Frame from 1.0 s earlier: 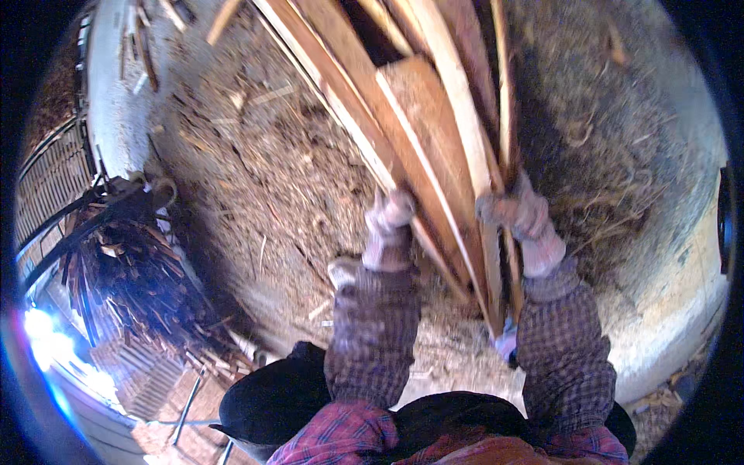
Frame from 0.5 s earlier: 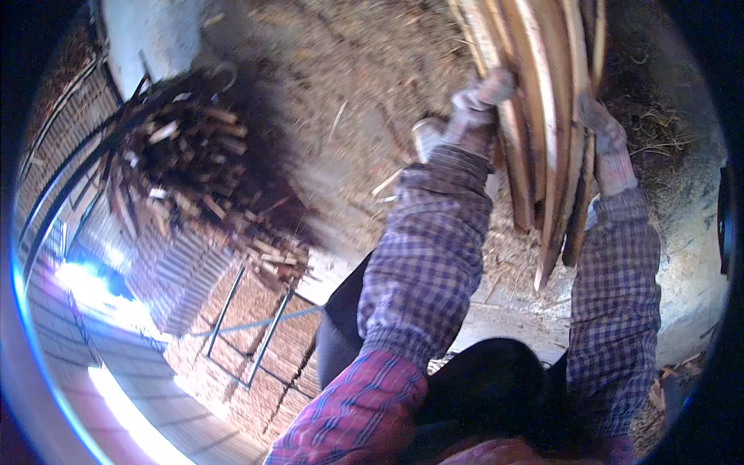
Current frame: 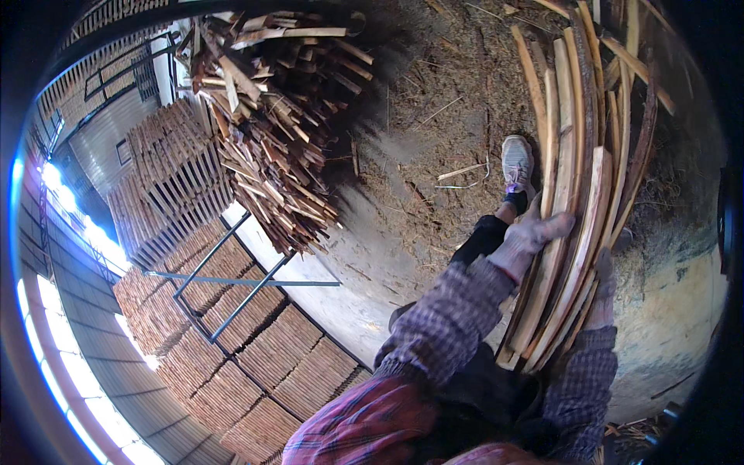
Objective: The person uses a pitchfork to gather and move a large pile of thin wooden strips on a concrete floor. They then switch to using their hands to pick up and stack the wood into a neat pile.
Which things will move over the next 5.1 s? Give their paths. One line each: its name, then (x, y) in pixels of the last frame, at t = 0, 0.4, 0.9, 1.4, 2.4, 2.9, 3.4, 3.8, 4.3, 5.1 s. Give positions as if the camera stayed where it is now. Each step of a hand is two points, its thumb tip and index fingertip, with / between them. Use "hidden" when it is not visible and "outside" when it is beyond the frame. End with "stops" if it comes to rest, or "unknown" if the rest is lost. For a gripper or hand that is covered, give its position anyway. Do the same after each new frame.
bundle of long wooden strips: (578, 174) (608, 153) (669, 193) (268, 194) (262, 150) (259, 114) (259, 114) (259, 114) hidden hidden
narrow reddish-brown wooden stick: hidden hidden hidden hidden hidden (620, 44) (620, 44) (620, 44) (617, 3) (609, 5)
left hand: (553, 210)/(556, 192) (606, 177)/(580, 149) outside/(438, 346) (247, 377)/(241, 308) (246, 163)/(254, 164) (254, 183)/(242, 185) (411, 112)/(379, 96) (607, 72)/(561, 25) (611, 59)/(595, 29) (612, 51)/(607, 37)
right hand: (610, 252)/(584, 235) (638, 222)/(610, 194) (626, 396)/(633, 332) (315, 339)/(314, 298) (244, 166)/(244, 135) (420, 185)/(467, 151) (665, 152)/(701, 111) unknown

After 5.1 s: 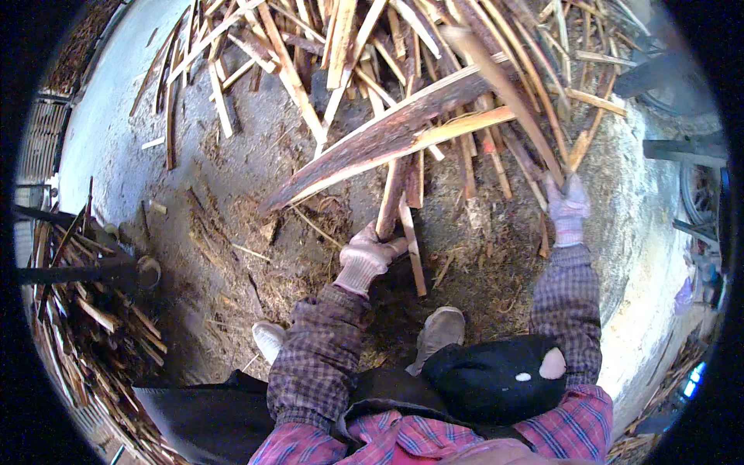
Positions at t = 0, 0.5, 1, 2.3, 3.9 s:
curved bark strip with pale edge: (401, 146) (356, 168) (392, 194) hidden hidden
wide dark bark strip: (389, 124) (365, 145) (401, 129) (481, 41) hidden
narrow reddish-brown wooden stick: (398, 169) (396, 187) (338, 247) (331, 40) (371, 94)
thin brown wooden strip: (511, 102) (398, 118) hidden hidden hidden
left hand: (408, 239)/(400, 220) (408, 239)/(402, 227) (348, 259)/(350, 243) (342, 43)/(316, 40) (384, 132)/(367, 115)
right hand: (546, 168)/(558, 155) (439, 151)/(414, 86) (503, 215)/(509, 167) outside (508, 157)/(519, 146)

